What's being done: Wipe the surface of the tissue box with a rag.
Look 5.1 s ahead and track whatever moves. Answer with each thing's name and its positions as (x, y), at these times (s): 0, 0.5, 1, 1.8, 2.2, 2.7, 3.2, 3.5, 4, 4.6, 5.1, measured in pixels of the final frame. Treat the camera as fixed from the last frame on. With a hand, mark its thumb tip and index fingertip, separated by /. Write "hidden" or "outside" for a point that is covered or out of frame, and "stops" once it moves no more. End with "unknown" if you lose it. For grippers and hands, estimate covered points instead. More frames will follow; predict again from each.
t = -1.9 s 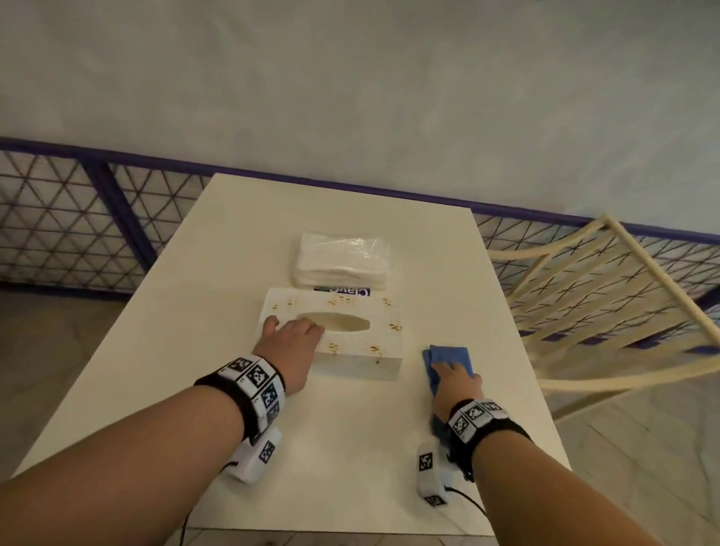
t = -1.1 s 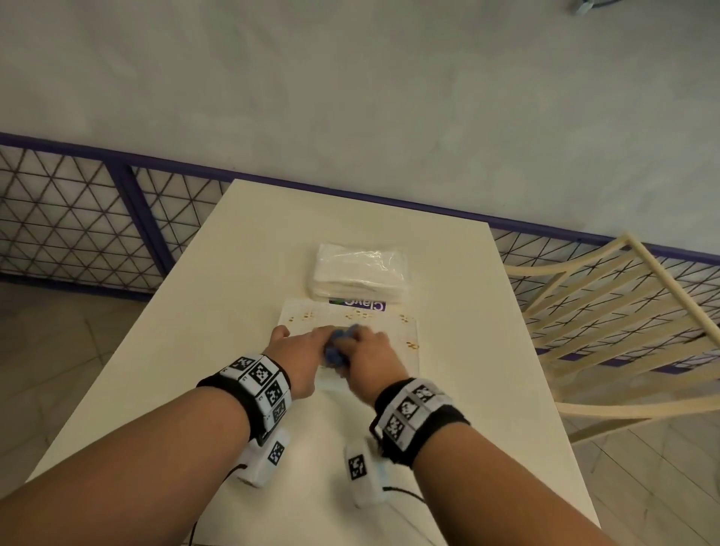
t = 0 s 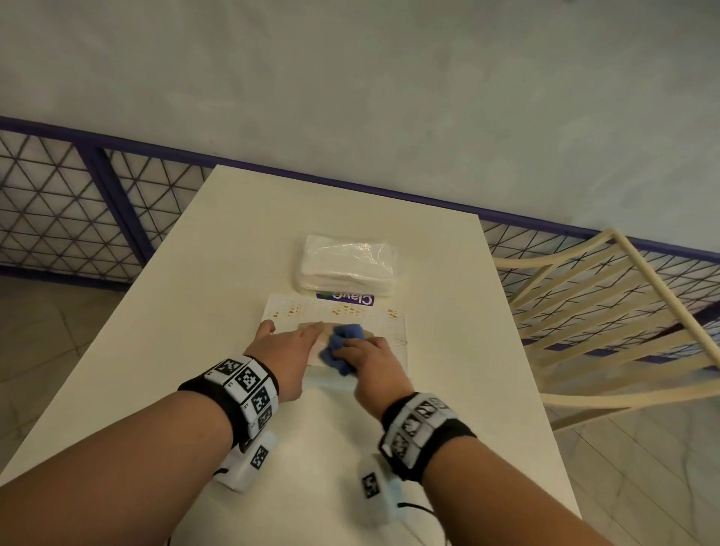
white tissue box cover: (333, 329) (333, 357) (319, 357) (319, 357) (320, 354) (325, 362) (357, 374) (350, 360) (352, 357) (352, 359) (354, 364)
blue rag: (342, 347) (391, 386) (383, 344) (377, 360) (371, 370) (367, 397) (433, 377) (361, 361) (361, 383) (357, 416) (350, 439)
left hand: (293, 376)/(324, 319) (291, 396)/(321, 347) (332, 372)/(346, 367) (330, 371)/(344, 367) (328, 377)/(342, 372) (325, 378)/(347, 373) (341, 427)/(350, 387) (334, 443)/(345, 396) (342, 442)/(342, 387) (337, 439)/(337, 388) (335, 438)/(342, 391)
right hand: (359, 370)/(330, 352) (409, 389)/(387, 378) (388, 367)/(380, 330) (383, 383)/(375, 349) (373, 395)/(370, 365) (377, 410)/(365, 393) (437, 369)/(429, 348) (366, 390)/(361, 349) (362, 414)/(355, 370) (361, 437)/(364, 407) (366, 467)/(338, 439)

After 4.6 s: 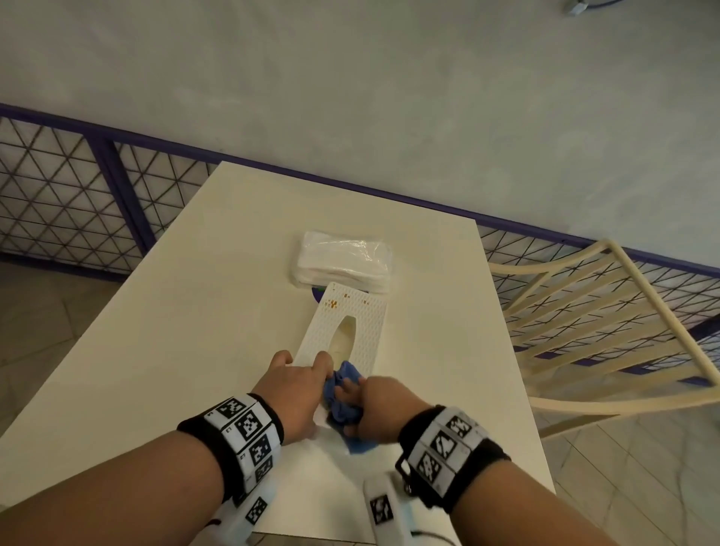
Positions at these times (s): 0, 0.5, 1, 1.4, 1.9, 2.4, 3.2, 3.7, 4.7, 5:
white tissue box cover: (341, 347) (342, 351) (328, 359) (324, 359) stops
blue rag: (343, 403) (335, 424) (426, 334) (379, 335) (366, 343) (370, 308) (342, 319) (321, 326) (340, 321) (367, 317)
left hand: (323, 424)/(325, 375) (321, 423)/(330, 377) (305, 378)/(319, 353) (303, 383)/(312, 366) (301, 380)/(312, 369) (301, 380)/(313, 368) (306, 384)/(318, 361) (306, 386)/(319, 366) (304, 384)/(315, 355) (306, 385)/(318, 356)
right hand: (345, 422)/(351, 395) (349, 451)/(324, 424) (432, 330)/(427, 298) (367, 358)/(375, 329) (375, 370)/(363, 341) (350, 323)/(357, 307) (351, 335)/(342, 322) (340, 345)/(320, 327) (360, 333)/(337, 316) (385, 330)/(367, 311)

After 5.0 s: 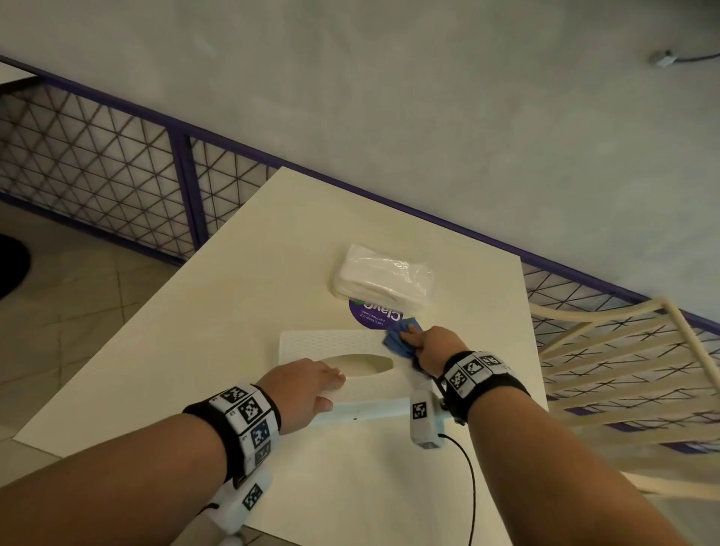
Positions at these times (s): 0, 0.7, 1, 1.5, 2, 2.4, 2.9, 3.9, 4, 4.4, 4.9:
white tissue box cover: (351, 373) (343, 373) (347, 369) (344, 369) (347, 368) (351, 373) (351, 374) (381, 380) (390, 366) (396, 326) (403, 297)
blue rag: (402, 339) (384, 335) (313, 337) (346, 383) (353, 387) (406, 332) (399, 366) (474, 394) (451, 367) (408, 330) (374, 347)
left hand: (334, 396)/(349, 369) (298, 402)/(300, 331) (285, 410)/(303, 333) (285, 409)/(300, 330) (301, 408)/(302, 331) (299, 409)/(304, 332) (306, 412)/(306, 345) (376, 356)/(370, 364) (385, 341)/(379, 355) (376, 314)/(392, 320) (369, 300)/(384, 307)
right hand: (418, 356)/(402, 333) (394, 356)/(378, 336) (314, 359)/(305, 343) (368, 395)/(338, 389) (371, 395)/(347, 390) (414, 345)/(403, 327) (413, 387)/(390, 363) (495, 378)/(481, 362) (470, 359)/(463, 334) (405, 360)/(406, 316) (377, 382)/(367, 337)

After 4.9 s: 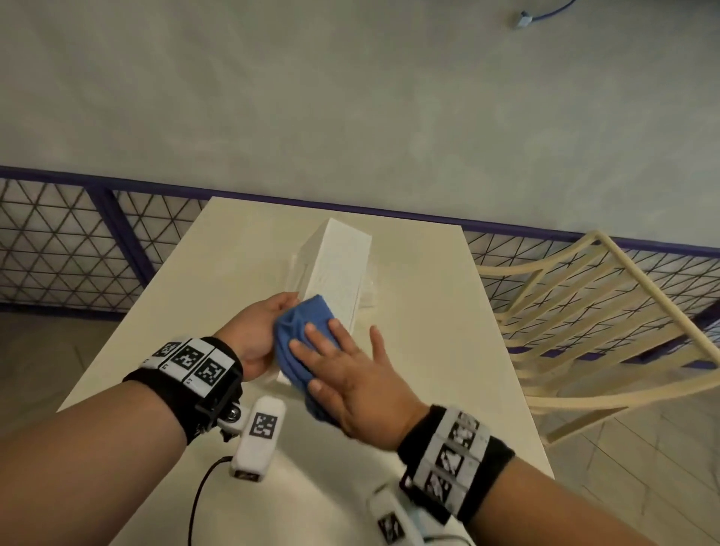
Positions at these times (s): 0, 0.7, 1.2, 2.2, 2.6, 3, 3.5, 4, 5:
white tissue box cover: (330, 290) (326, 335) (315, 395) (295, 297) (283, 311) (278, 315) (253, 336) (284, 315) (336, 310)
blue rag: (304, 343) (323, 302) (398, 322) (339, 290) (320, 269) (325, 290) (286, 322) (372, 297) (253, 309)
left hand: (298, 302)/(314, 305) (300, 319)/(319, 311) (302, 370)/(327, 351) (285, 328)/(277, 274) (299, 352)/(282, 298) (274, 363)/(245, 287) (273, 381)/(266, 276) (233, 385)/(214, 306) (258, 372)/(237, 312)
right hand: (313, 376)/(296, 337) (331, 326)/(313, 293) (370, 292)/(374, 298) (335, 255)/(334, 221) (299, 294)/(299, 257) (339, 272)/(324, 244) (270, 365)/(262, 274) (380, 283)/(376, 248) (242, 337)/(242, 284)

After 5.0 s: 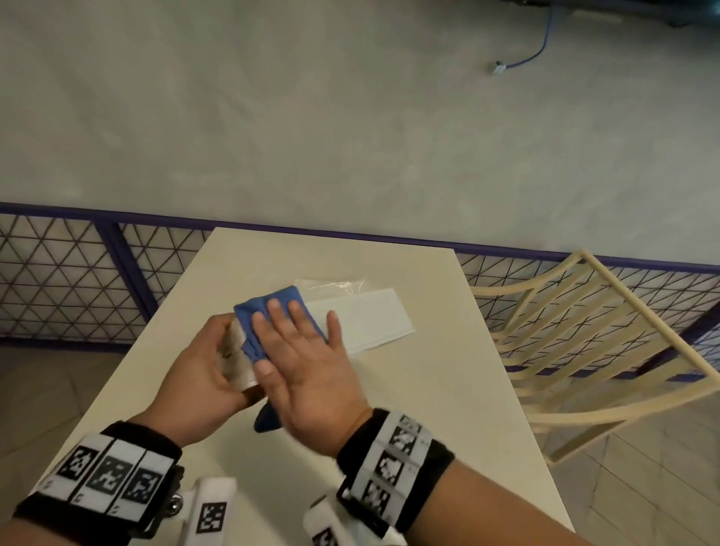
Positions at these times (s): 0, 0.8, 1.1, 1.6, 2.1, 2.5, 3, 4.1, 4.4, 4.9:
white tissue box cover: (343, 329) (301, 335) (339, 322) (289, 338) (301, 323) (293, 333) (295, 333) (294, 347) (262, 385) (281, 384)
blue rag: (270, 329) (364, 309) (234, 332) (391, 336) (360, 321) (332, 329) (338, 327) (348, 365) (411, 426) (420, 428)
left hand: (272, 389)/(253, 333) (255, 396)/(235, 328) (280, 382)/(261, 326) (211, 425)/(208, 323) (285, 393)/(259, 264) (289, 386)/(273, 311) (278, 385)/(259, 312) (281, 392)/(263, 324) (285, 417)/(291, 358) (299, 448)/(330, 393)
right hand: (262, 354)/(259, 307) (375, 299)/(370, 270) (247, 368)/(226, 321) (379, 348)/(380, 277) (344, 344)/(359, 264) (331, 341)/(336, 277) (358, 309)/(350, 272) (362, 315)/(344, 293) (415, 386)/(398, 361) (426, 449)/(414, 404)

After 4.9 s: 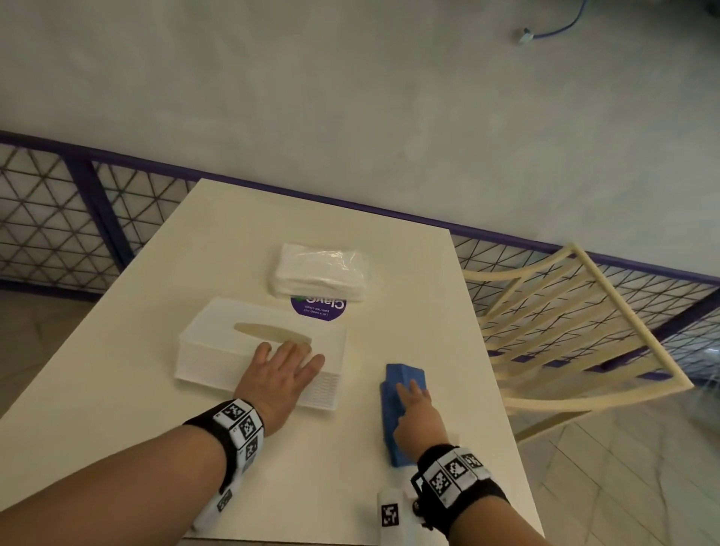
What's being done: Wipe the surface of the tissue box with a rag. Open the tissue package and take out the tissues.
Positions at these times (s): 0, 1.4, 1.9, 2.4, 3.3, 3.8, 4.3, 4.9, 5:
white tissue box cover: (262, 350) (274, 351) (295, 310) (344, 305) (416, 299) stops
blue rag: (403, 405) (316, 388) stops
plastic-wrapped tissue pack: (321, 271) (321, 271) (321, 271) (321, 271) hidden hidden (251, 333) (171, 416) (163, 456)
left hand: (277, 415)/(313, 363) (268, 416)/(283, 396) (248, 418)/(274, 399) unknown
right hand: (404, 425)/(396, 381) (319, 394)/(289, 313) (332, 357)/(319, 273) unknown

